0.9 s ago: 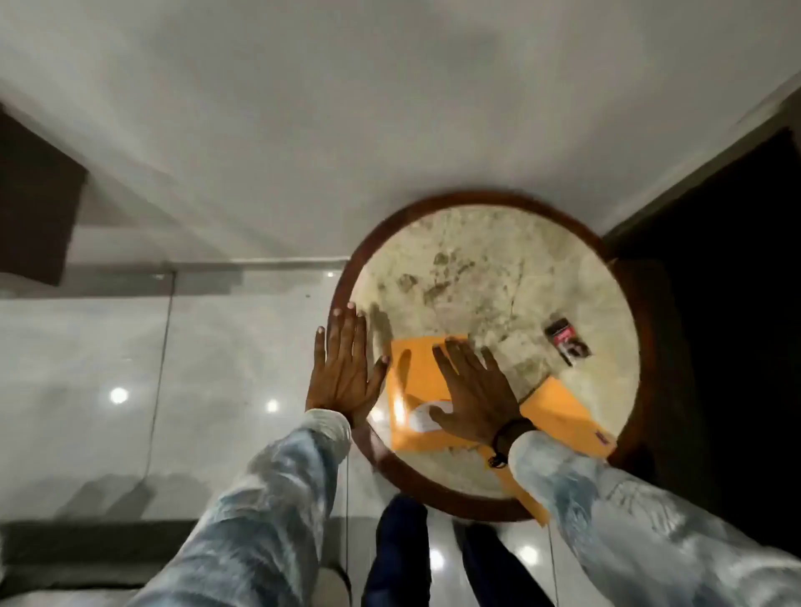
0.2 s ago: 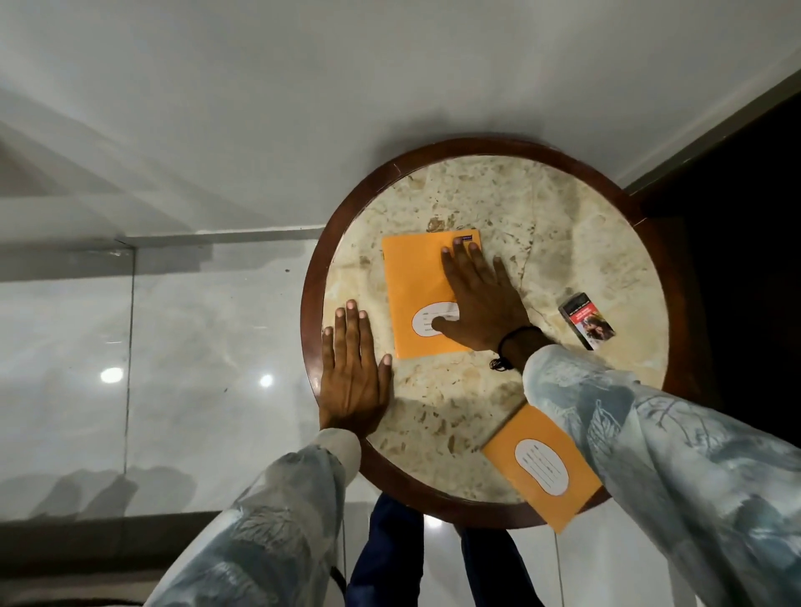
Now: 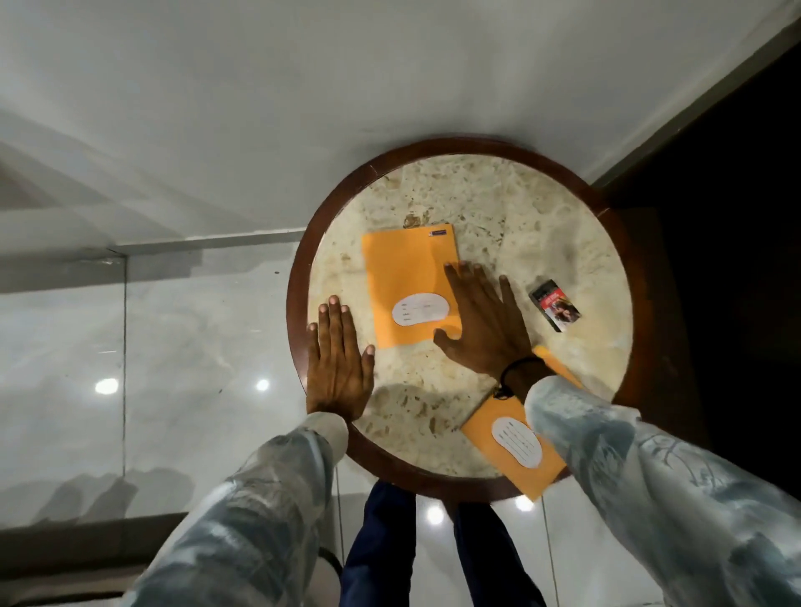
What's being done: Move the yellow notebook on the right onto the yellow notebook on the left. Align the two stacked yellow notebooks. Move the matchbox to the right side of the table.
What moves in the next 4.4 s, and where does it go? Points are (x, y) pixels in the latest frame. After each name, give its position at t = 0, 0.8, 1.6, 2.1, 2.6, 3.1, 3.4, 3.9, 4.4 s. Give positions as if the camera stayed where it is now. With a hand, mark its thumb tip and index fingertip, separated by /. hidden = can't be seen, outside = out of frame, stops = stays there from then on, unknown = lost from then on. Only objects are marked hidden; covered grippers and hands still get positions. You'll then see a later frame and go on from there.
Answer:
yellow notebook: (413, 284) (413, 284) (413, 284) (425, 191) (405, 189) hidden hidden hidden hidden
yellow notebook with scribbled cover: (528, 426) (563, 429) (419, 286) (413, 246) (408, 238) (411, 261) stops
red and black matchbox: (554, 305) (554, 305) (554, 305) (554, 305) (554, 305) (554, 305) (552, 283) (548, 245) (540, 245)
left hand: (365, 346)/(338, 310) (532, 421)/(503, 388) (407, 285)/(380, 274) (394, 252)/(369, 217) (381, 260)/(368, 255) (386, 267)/(365, 267) (397, 281)/(370, 265) (482, 349)/(448, 310) (479, 347)/(443, 309)
right hand: (437, 333)/(452, 266) (561, 430)/(612, 415) (438, 289)/(463, 267) (448, 243)/(440, 225) (439, 238)/(449, 217) (434, 247)/(450, 253) (520, 278)/(537, 258) (533, 262)/(550, 259) (524, 261)/(550, 251)

